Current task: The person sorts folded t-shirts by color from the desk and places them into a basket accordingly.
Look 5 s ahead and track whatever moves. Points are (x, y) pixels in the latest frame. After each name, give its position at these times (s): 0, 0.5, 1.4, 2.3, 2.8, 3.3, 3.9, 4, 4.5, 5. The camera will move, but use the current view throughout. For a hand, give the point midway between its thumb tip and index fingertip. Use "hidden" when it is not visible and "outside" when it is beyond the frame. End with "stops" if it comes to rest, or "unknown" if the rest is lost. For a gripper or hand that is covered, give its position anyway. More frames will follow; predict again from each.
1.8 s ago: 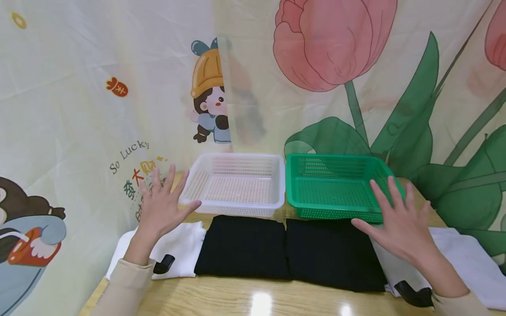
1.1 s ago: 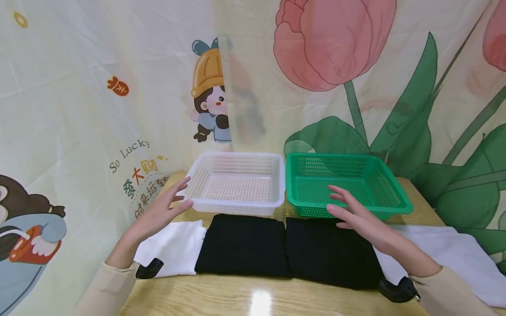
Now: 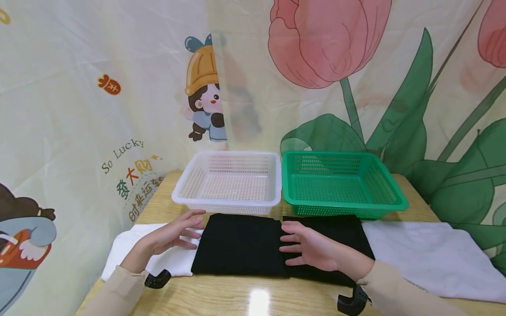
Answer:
folded black t-shirt: (240, 245) (240, 245) (238, 245) (235, 244) (225, 232) (227, 190) (228, 171) (228, 172) stops
left hand: (199, 216) (204, 218) (214, 230) (213, 230) (197, 215) (198, 176) (202, 162) (203, 163) (204, 166) (207, 168)
right hand: (283, 226) (278, 225) (264, 232) (253, 237) (248, 224) (249, 183) (246, 164) (246, 164) (243, 166) (244, 169)

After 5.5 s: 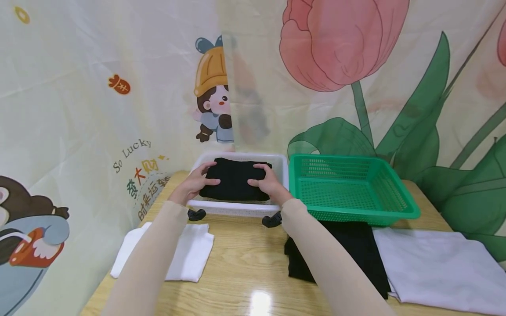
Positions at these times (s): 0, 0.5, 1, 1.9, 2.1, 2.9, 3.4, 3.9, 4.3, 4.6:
folded black t-shirt: (335, 255) (335, 255) (335, 255) (335, 255) (335, 255) (335, 255) (335, 255) (335, 255) (328, 255) (321, 253)
left hand: (215, 172) (216, 175) (217, 180) (221, 168) (229, 170) (263, 215) (280, 232) (289, 234) stops
right hand: (249, 173) (250, 175) (250, 180) (271, 164) (293, 165) (370, 219) (380, 243) (367, 245) (351, 245) (343, 245)

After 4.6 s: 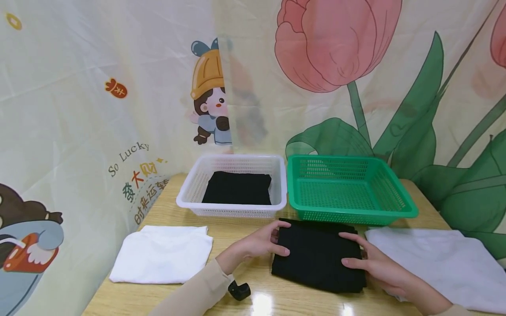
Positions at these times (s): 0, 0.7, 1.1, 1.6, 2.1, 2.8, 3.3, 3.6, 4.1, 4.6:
folded black t-shirt: (319, 255) (309, 255) (295, 253) (270, 237) (245, 199) (235, 176) (234, 179) (235, 181) (235, 184) (235, 187)
left hand: (289, 240) (282, 242) (268, 240) (238, 219) (215, 184) (210, 166) (211, 170) (213, 172) (212, 177) (212, 179)
right hand: (341, 246) (324, 245) (313, 242) (291, 224) (266, 188) (252, 169) (248, 171) (248, 174) (248, 177) (250, 181)

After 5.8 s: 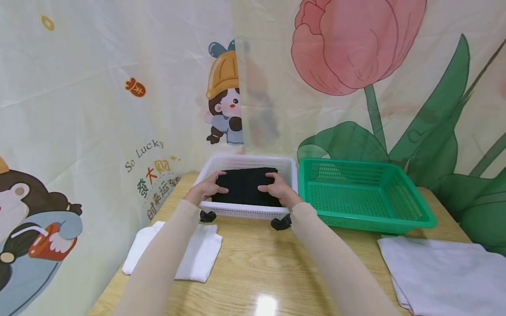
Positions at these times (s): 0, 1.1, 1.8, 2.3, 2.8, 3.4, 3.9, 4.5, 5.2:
small folded white t-shirt: (186, 253) (186, 253) (186, 253) (172, 255) (182, 255) (196, 258) (197, 259) (203, 257) (226, 254)
left hand: (224, 182) (201, 180) (151, 220) (150, 236) (159, 237) (174, 237) (173, 241) (181, 243) (203, 241)
right hand: (260, 181) (274, 188) (261, 229) (252, 243) (239, 248) (232, 244) (223, 248) (228, 246) (248, 241)

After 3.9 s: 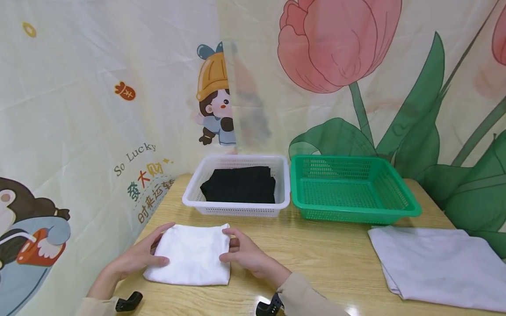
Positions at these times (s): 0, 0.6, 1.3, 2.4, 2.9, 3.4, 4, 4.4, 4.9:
small folded white t-shirt: (191, 255) (198, 253) (220, 249) (300, 248) (330, 240) (347, 201) (350, 179) (347, 181) (347, 185)
left hand: (169, 242) (177, 243) (198, 241) (270, 235) (297, 224) (317, 188) (323, 170) (324, 173) (326, 177)
right hand: (219, 246) (223, 244) (243, 238) (325, 238) (358, 229) (374, 193) (373, 171) (369, 173) (367, 177)

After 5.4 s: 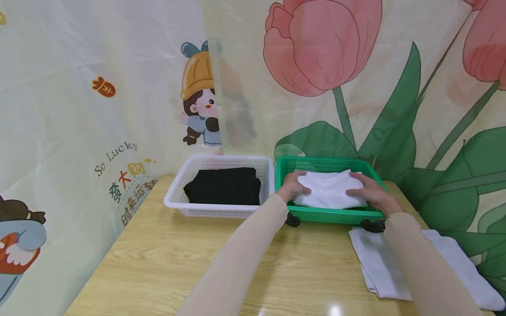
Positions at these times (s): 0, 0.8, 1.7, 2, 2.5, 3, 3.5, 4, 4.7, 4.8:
large folded white t-shirt: (415, 264) (415, 264) (415, 264) (415, 264) (415, 264) (415, 264) (414, 266) (404, 270) (394, 269) (391, 268)
left hand: (308, 182) (307, 181) (317, 170) (326, 180) (353, 226) (360, 246) (361, 255) (357, 252) stops
right hand: (348, 183) (345, 186) (368, 166) (402, 183) (445, 230) (451, 249) (442, 254) (432, 259) (419, 256) (417, 254)

